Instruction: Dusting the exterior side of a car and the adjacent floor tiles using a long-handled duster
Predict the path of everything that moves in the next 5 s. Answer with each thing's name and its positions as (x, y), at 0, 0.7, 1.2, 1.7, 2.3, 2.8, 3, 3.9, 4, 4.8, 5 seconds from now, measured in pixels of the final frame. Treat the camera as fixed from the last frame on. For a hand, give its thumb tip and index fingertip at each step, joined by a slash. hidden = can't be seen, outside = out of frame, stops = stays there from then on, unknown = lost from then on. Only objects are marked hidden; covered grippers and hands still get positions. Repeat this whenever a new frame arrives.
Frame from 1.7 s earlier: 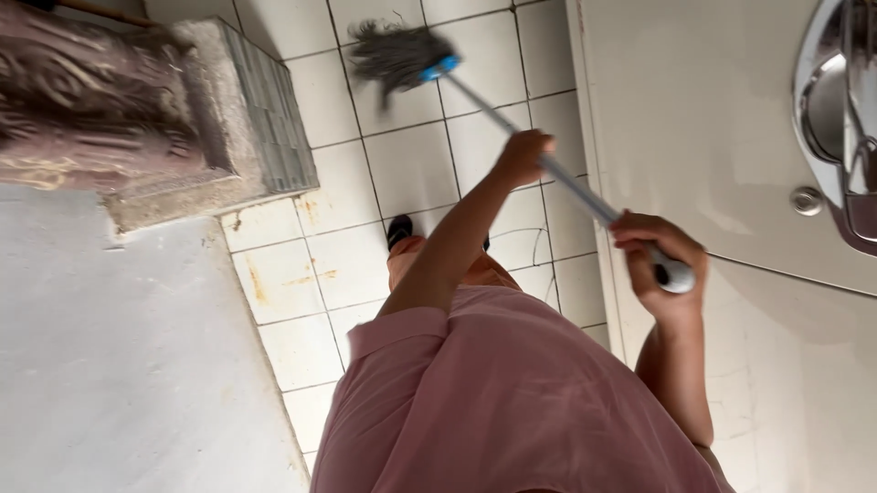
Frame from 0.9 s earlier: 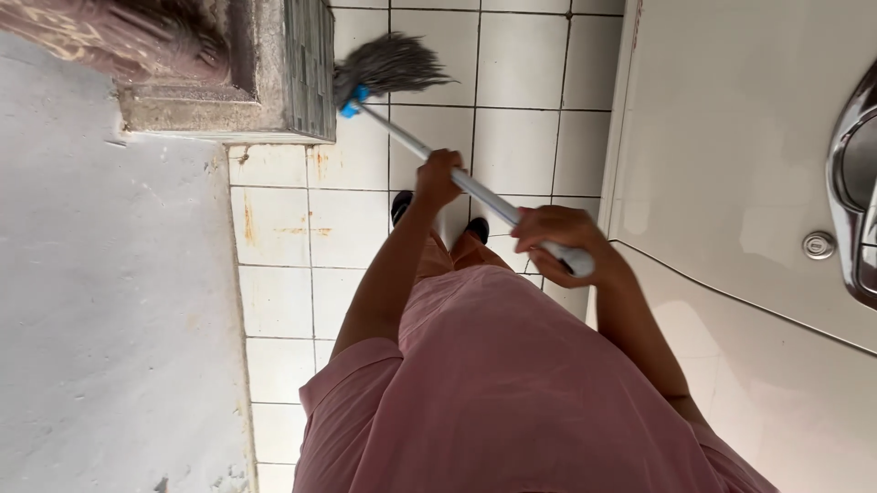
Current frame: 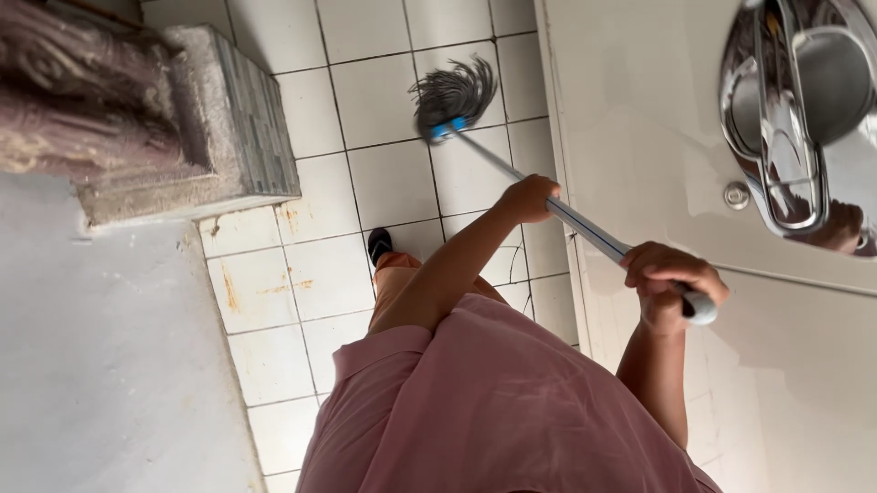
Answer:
long-handled mop with gray strings and blue clamp: (515, 174) (338, 195) (533, 180) (426, 164) (400, 169) (524, 170) (462, 155) (383, 143) (414, 130) (418, 144) (371, 152)
left hand: (548, 207)/(547, 210) (397, 201)/(389, 200) (558, 216)/(559, 216) (468, 201)/(472, 188) (447, 190)/(445, 185) (547, 212)/(550, 215) (497, 195)/(496, 189) (432, 159)/(417, 158) (457, 155)/(445, 150) (430, 191)/(440, 178) (398, 190)/(404, 177)
right hand: (667, 298)/(649, 277) (435, 253)/(431, 262) (609, 290)/(595, 292) (511, 272)/(505, 277) (497, 255)/(489, 260) (594, 287)/(588, 289) (518, 269)/(517, 271) (441, 230)/(442, 199) (450, 250)/(460, 198) (418, 206)/(446, 161) (395, 202)/(392, 203)

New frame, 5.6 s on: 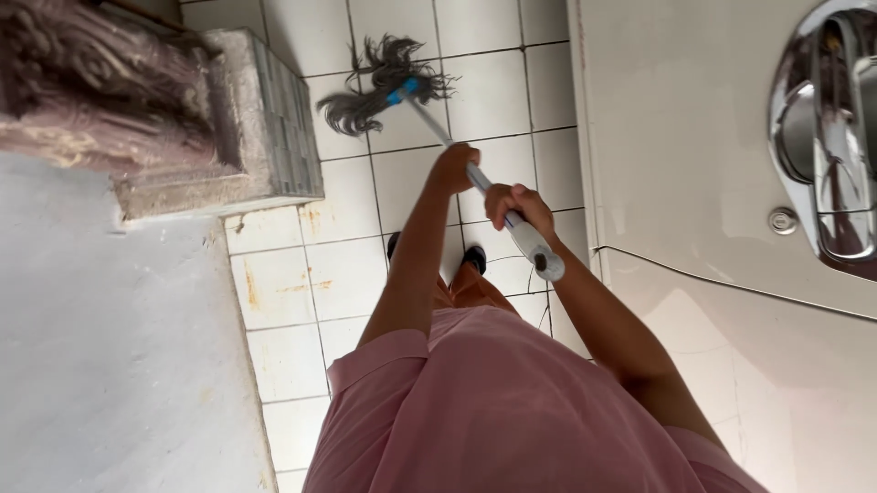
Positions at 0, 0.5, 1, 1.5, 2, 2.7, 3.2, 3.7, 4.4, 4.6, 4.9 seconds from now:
long-handled mop with gray strings and blue clamp: (448, 141) (503, 134) (378, 154) (484, 136) (497, 123) (419, 132) (584, 132) (447, 111) (486, 116) (565, 129) (556, 115)
left hand: (472, 175)/(474, 167) (509, 174)/(512, 173) (407, 184)/(408, 179) (492, 174)/(500, 171) (508, 162)/(516, 152) (440, 171)/(442, 162) (562, 176)/(572, 176) (466, 155)/(468, 144) (491, 157)/(499, 152) (553, 170)/(566, 169) (546, 160)/(560, 161)
right hand: (520, 185)/(496, 228) (506, 224)/(509, 221) (400, 248)/(417, 252) (499, 219)/(511, 238) (500, 206)/(509, 218) (459, 214)/(475, 222) (556, 205)/(567, 220) (448, 202)/(462, 209) (501, 206)/(514, 219) (553, 209)/(560, 226) (542, 189)/(548, 206)

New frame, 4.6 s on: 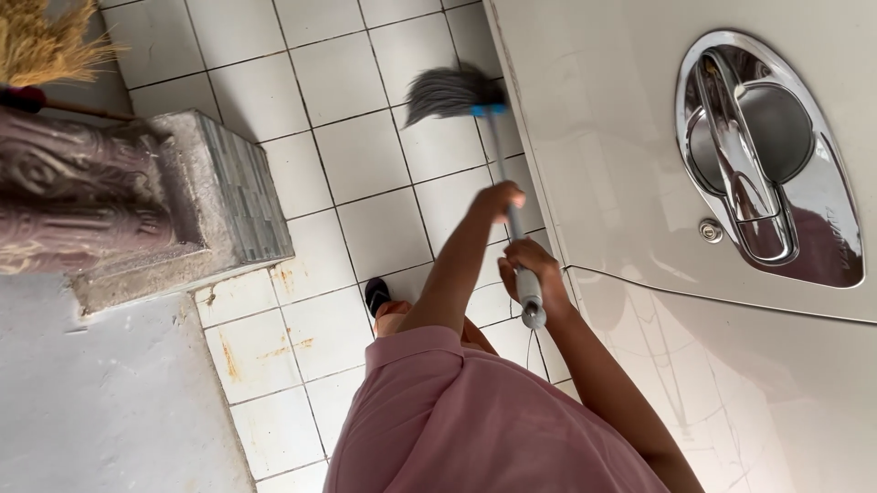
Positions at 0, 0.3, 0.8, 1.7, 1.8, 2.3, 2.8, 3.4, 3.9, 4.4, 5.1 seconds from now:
long-handled mop with gray strings and blue clamp: (504, 175) (493, 164) (290, 150) (452, 101) (441, 108) (346, 191) (483, 205) (459, 230) (344, 282) (485, 243) (349, 268)
left hand: (504, 209)/(517, 206) (495, 202)/(509, 201) (335, 190)/(337, 179) (459, 154)/(470, 152) (451, 160)/(462, 158) (386, 217)/(382, 213) (490, 232)/(497, 223) (483, 245)/(488, 235) (384, 283)/(384, 277) (498, 257)/(501, 252) (393, 267)/(392, 254)
right hand: (500, 258)/(510, 272) (485, 241)/(494, 256) (325, 213)/(341, 220) (425, 162)/(432, 176) (418, 170)/(427, 186) (396, 263)/(400, 263) (516, 303)/(524, 315) (510, 324)/(521, 336) (410, 367)/(424, 365) (499, 365)/(507, 373) (391, 380)/(400, 376)

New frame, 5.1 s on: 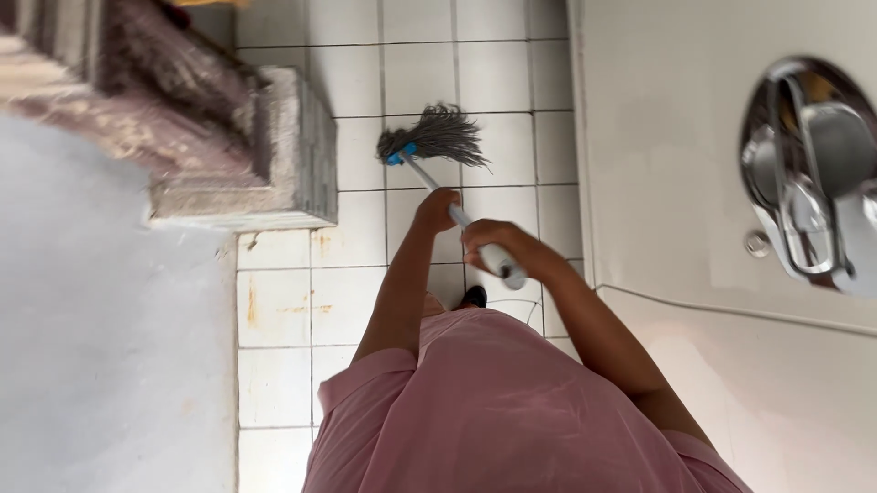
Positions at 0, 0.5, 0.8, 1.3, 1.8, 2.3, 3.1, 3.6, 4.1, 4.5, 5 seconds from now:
long-handled mop with gray strings and blue clamp: (433, 186) (418, 204) (525, 188) (560, 190) (418, 193) (539, 180) (449, 179) (486, 176) (604, 199) (542, 172) (422, 193)
left hand: (457, 215)/(459, 205) (447, 229)/(450, 222) (535, 226)/(535, 222) (556, 232)/(563, 226) (437, 223)/(440, 217) (550, 220)/(552, 211) (466, 218)/(466, 206) (504, 213)/(505, 205) (598, 243)/(605, 242) (549, 213)/(561, 201) (446, 221)/(449, 215)
right hand: (465, 258)/(473, 259) (477, 256)/(491, 265) (570, 251)/(578, 267) (574, 254)/(578, 258) (474, 246)/(485, 255) (577, 245)/(584, 256) (499, 247)/(510, 252) (549, 236)/(559, 243) (617, 258)/(619, 264) (577, 233)/(584, 240) (486, 239)/(499, 244)

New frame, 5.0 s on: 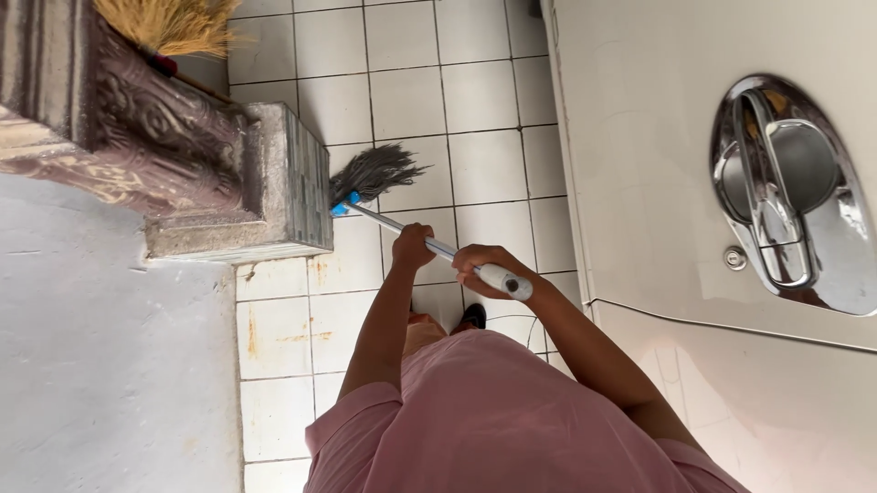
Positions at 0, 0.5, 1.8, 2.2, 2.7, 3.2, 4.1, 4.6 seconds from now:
long-handled mop with gray strings and blue clamp: (399, 227) (537, 208) (454, 230) (543, 231) (436, 237) (416, 268) (385, 383) (436, 391)
left hand: (429, 249)/(432, 242) (544, 243)/(551, 238) (491, 255)/(492, 246) (556, 273)/(549, 267) (471, 259)/(472, 250) (453, 283)/(453, 275) (428, 384)/(424, 377) (473, 392)/(468, 388)
right hand: (456, 276)/(469, 281) (553, 281)/(559, 291) (521, 288)/(532, 298) (541, 325)/(550, 320) (480, 309)/(496, 316) (470, 341)/(483, 345) outside outside

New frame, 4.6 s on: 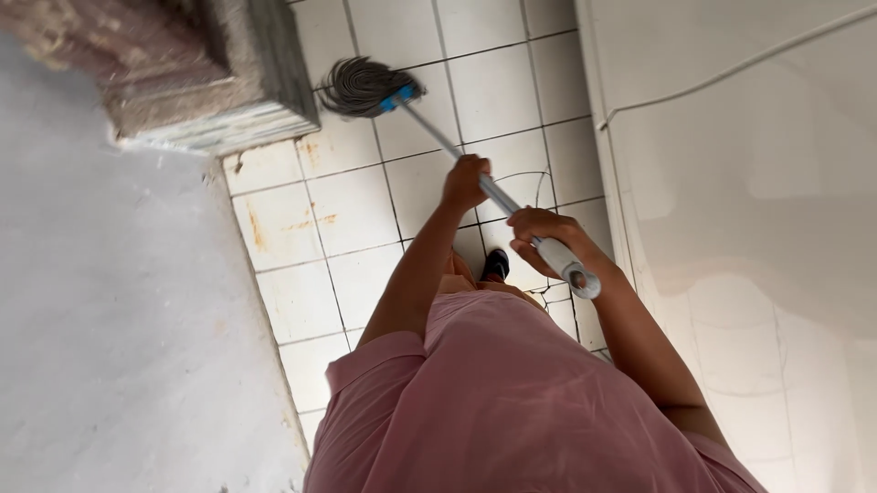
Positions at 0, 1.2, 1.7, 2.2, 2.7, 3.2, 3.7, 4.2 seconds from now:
long-handled mop with gray strings and blue clamp: (455, 152) (411, 204) (572, 193) (543, 204) (444, 245) (640, 219) (530, 230) (424, 257)
left hand: (492, 182)/(487, 179) (446, 209)/(442, 211) (582, 217)/(587, 211) (565, 223)/(570, 210) (469, 247)/(467, 247) (640, 245)/(637, 243) (555, 240)/(553, 229) (454, 251)/(449, 249)
right hand: (510, 243)/(523, 250) (488, 280)/(504, 281) (641, 300)/(653, 309) (625, 310)/(637, 316) (539, 320)/(551, 320) (670, 325)/(679, 334) (630, 331)/(638, 333) (518, 329)/(524, 328)

